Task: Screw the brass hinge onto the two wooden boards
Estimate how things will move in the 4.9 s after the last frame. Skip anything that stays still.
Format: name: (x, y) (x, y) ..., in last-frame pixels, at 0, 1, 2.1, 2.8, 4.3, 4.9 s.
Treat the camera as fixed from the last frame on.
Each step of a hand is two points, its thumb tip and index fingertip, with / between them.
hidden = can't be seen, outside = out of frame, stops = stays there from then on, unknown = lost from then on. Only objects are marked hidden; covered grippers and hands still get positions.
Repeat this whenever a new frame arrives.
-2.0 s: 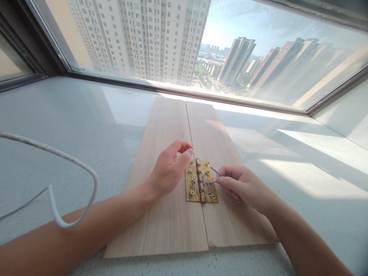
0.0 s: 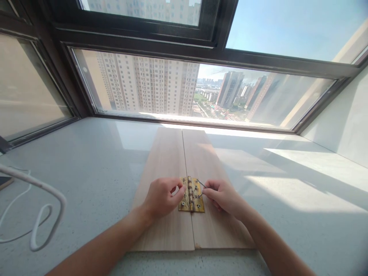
left hand: (183, 187)/(180, 193) (201, 226)/(205, 199) (197, 211)/(200, 195) (196, 211)/(199, 197) (200, 228)/(206, 198) (200, 228)/(207, 196)
right hand: (202, 190)/(207, 196) (202, 189)/(206, 195) (200, 188)/(201, 194) (201, 188)/(204, 196) (201, 188)/(203, 192) (206, 187)/(201, 185)

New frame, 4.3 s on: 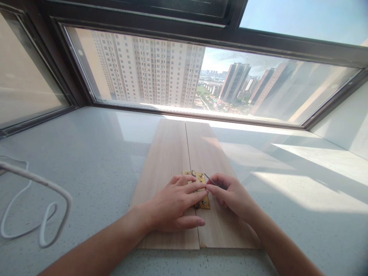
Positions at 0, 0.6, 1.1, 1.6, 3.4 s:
small screwdriver with dark handle: (215, 182) (214, 181) (222, 174) (231, 161) (212, 176)
right hand: (207, 184)/(208, 188) (212, 183)/(205, 180) (221, 175)/(221, 170) (232, 148)/(234, 149) (206, 158)/(203, 173)

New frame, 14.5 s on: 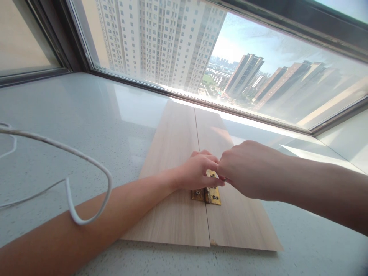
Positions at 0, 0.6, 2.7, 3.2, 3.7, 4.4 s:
right hand: (240, 176)/(244, 185) (237, 176)/(236, 182) unknown

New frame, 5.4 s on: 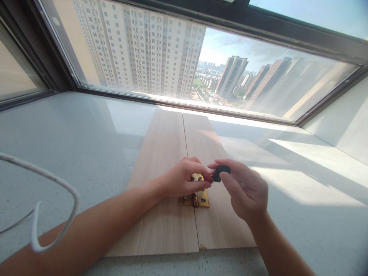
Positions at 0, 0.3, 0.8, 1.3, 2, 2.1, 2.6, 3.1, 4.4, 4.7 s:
left hand: (212, 186)/(213, 184) (214, 185)/(213, 186) (216, 188)/(214, 190) (216, 186)/(213, 188) (216, 185)/(214, 192) (216, 185)/(215, 190) (216, 185)/(216, 188) (204, 165)/(212, 169) (199, 152)/(205, 173) (216, 183)/(212, 177)
right hand: (221, 175)/(218, 163) (217, 176)/(221, 164) (216, 175)/(217, 166) (213, 173)/(216, 167) (219, 171)/(212, 161) (218, 172)/(212, 163) (220, 171)/(215, 165) (215, 173)/(216, 164) stops

